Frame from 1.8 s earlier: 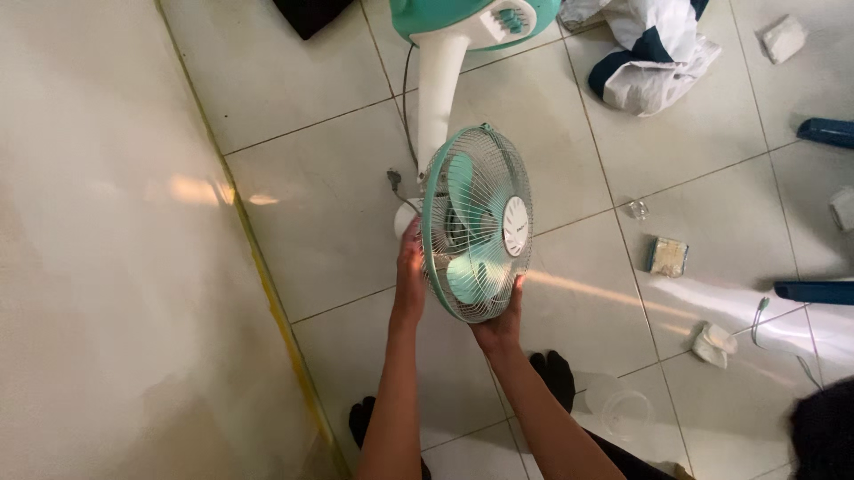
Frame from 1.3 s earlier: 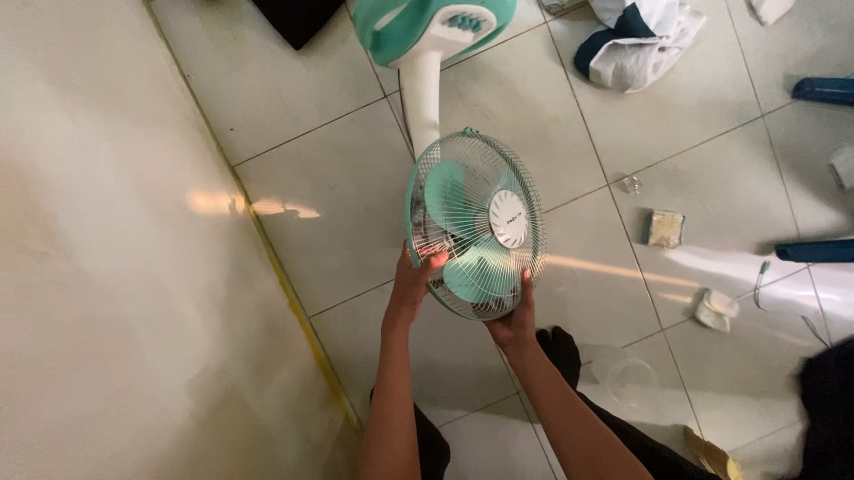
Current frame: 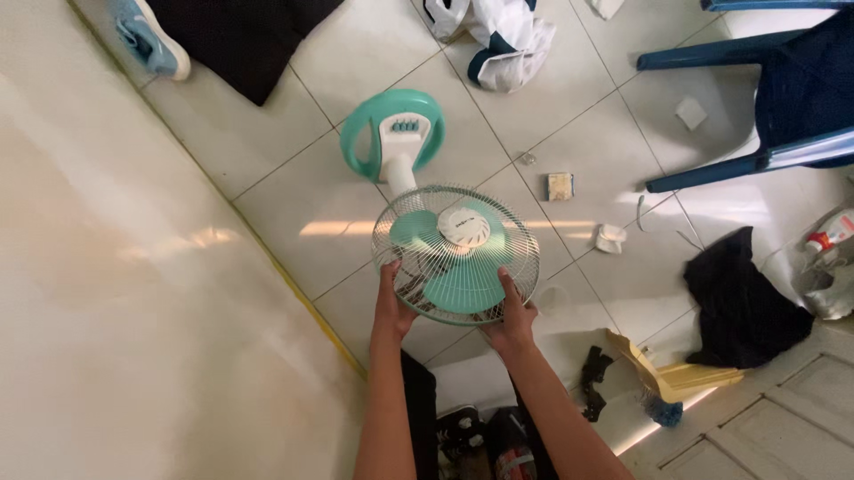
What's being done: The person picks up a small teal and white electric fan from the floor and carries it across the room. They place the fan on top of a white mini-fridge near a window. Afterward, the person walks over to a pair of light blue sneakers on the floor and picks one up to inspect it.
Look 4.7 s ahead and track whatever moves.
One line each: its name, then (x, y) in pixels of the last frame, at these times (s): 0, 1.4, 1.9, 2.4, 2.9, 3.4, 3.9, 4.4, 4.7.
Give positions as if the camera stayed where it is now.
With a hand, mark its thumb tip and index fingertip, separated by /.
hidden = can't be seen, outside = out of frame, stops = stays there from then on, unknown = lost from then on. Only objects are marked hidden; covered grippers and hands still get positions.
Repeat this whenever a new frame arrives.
teal and white electric fan: (440, 224) (404, 166) (406, 131) (394, 114) (405, 89) (429, 104) (405, 111) (365, 98) (342, 91)
left hand: (392, 261)/(410, 259) (345, 180)/(311, 184) (395, 151)/(354, 137) (371, 109)/(336, 98) (394, 76)/(332, 49) (443, 58)/(401, 50) (421, 116)/(414, 108) (324, 108)/(347, 113) (296, 107)/(312, 105)
right hand: (502, 273)/(503, 275) (452, 181)/(482, 192) (443, 135)/(473, 148) (419, 110)/(469, 87) (417, 102)/(459, 82) (426, 133)/(492, 109) (410, 146)/(485, 129) (375, 135)/(449, 127) (349, 132)/(404, 81)

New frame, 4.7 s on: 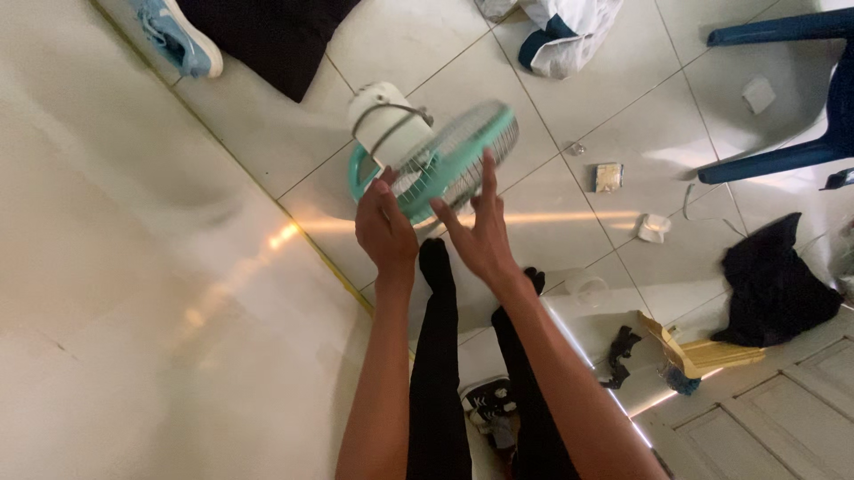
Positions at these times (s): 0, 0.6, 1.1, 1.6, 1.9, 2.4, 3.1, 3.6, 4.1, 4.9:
teal and white electric fan: (424, 160) (438, 170) (449, 192) (441, 193) (427, 195) (413, 202) (418, 195) (416, 196) stops
left hand: (382, 185)/(392, 170) (468, 227)/(425, 193) (462, 231)/(428, 203) (457, 258)/(430, 205) (439, 267)/(419, 205) (424, 281)/(411, 214) (423, 194)/(397, 162) (441, 232)/(397, 185) (441, 275)/(409, 214) (450, 287)/(400, 220)
right hand: (432, 201)/(487, 145) (468, 225)/(487, 161) (477, 251)/(509, 210) (498, 229)/(484, 182) (486, 225)/(458, 180) (474, 251)/(463, 201) (434, 184)/(424, 135) (435, 187)/(443, 170) (445, 182)/(444, 165) (470, 250)/(456, 191)

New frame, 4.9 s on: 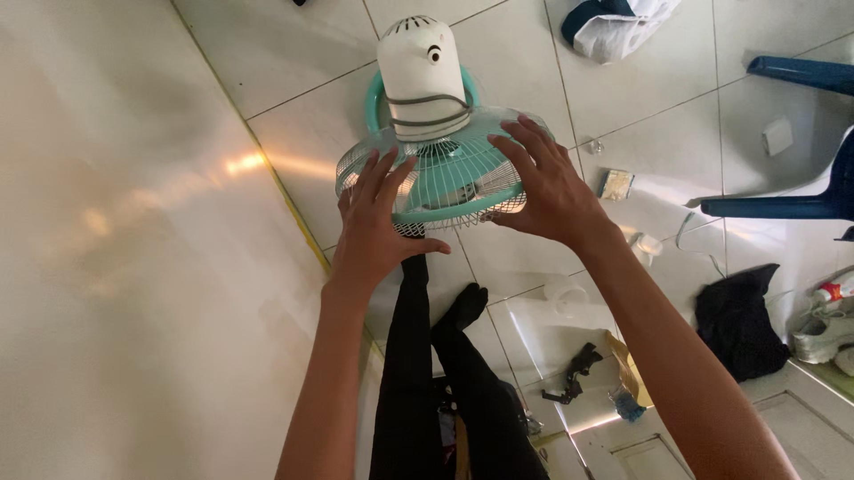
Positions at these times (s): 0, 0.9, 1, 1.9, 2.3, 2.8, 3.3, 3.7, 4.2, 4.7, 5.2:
teal and white electric fan: (434, 140) (440, 159) (449, 170) outside outside outside outside outside hidden hidden hidden
left hand: (452, 259)/(411, 157) (436, 245)/(419, 168) (442, 257)/(426, 177) outside outside unknown
right hand: (484, 220)/(491, 136) (497, 226)/(501, 151) (501, 237)/(510, 161) outside outside outside outside outside outside outside outside

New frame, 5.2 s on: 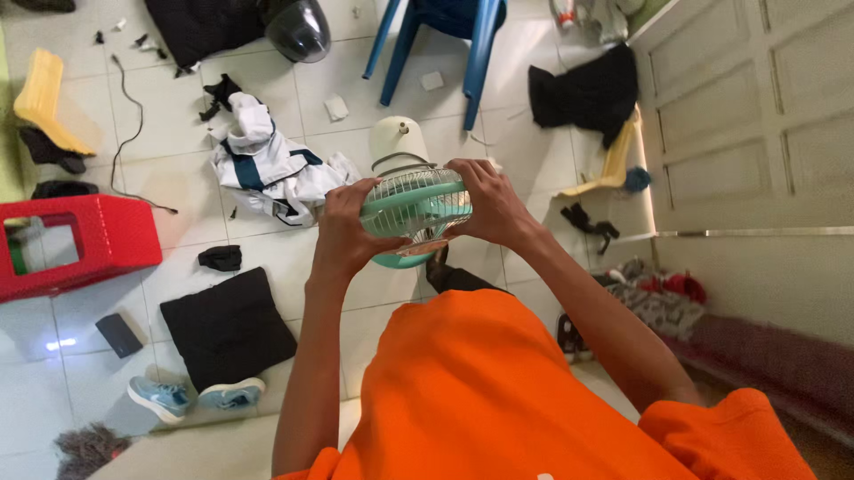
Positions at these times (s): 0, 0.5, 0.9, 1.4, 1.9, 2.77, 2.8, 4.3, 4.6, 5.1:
teal and white electric fan: (410, 197) (386, 111) (357, 70) (284, 16) outside outside outside outside outside outside
left hand: (404, 242)/(377, 180) (389, 160)/(349, 96) (362, 113)/(317, 49) (284, 55)/outside (226, 2)/outside outside outside outside outside outside
right hand: (445, 239)/(447, 171) (428, 155)/(421, 75) (407, 119)/(392, 36) (338, 67)/outside (288, 12)/outside outside outside outside outside outside

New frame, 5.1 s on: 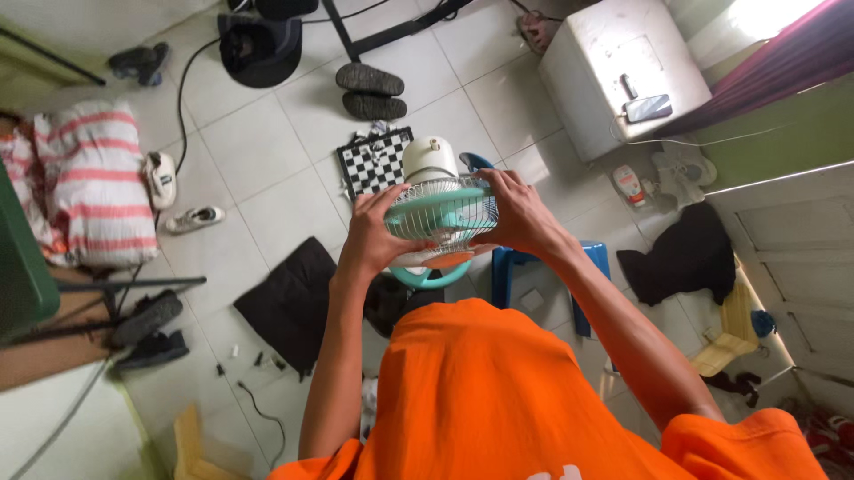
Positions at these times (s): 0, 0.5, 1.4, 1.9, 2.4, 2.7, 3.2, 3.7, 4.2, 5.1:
teal and white electric fan: (438, 213) (407, 152) (382, 63) outside outside outside outside outside outside outside
left hand: (434, 251)/(407, 188) (402, 191)/(376, 131) (379, 102)/(351, 35) (392, 24)/outside outside outside outside outside outside outside
right hand: (473, 247)/(477, 175) (441, 188)/(441, 117) (419, 101)/(421, 27) (430, 32)/outside outside outside outside outside outside outside

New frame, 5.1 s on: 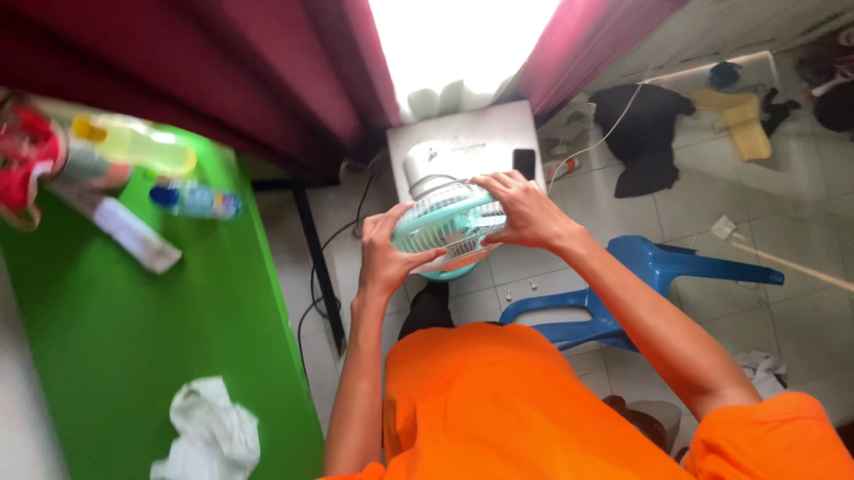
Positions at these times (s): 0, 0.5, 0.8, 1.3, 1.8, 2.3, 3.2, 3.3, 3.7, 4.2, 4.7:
teal and white electric fan: (444, 216) (429, 135) (429, 117) (452, 110) (466, 119) (467, 137) (448, 145) (446, 145) (442, 140) (446, 144) (450, 144)
left hand: (441, 255)/(412, 207) (435, 177)/(398, 137) (442, 159)/(401, 125) (468, 147)/(426, 120) (488, 157)/(446, 132) (479, 185)/(444, 137) (439, 201)/(424, 126) (440, 196)/(421, 127) (435, 175)/(418, 129) (419, 194)/(422, 125) (423, 185)/(422, 126)
right hand: (489, 247)/(470, 181) (473, 161)/(449, 104) (476, 135)/(444, 80) (500, 120)/(464, 74) (513, 131)/(476, 88) (509, 159)/(491, 106) (473, 195)/(478, 136) (468, 196)/(478, 136) (470, 167)/(487, 136) (468, 200)/(490, 135) (481, 195)/(489, 137)

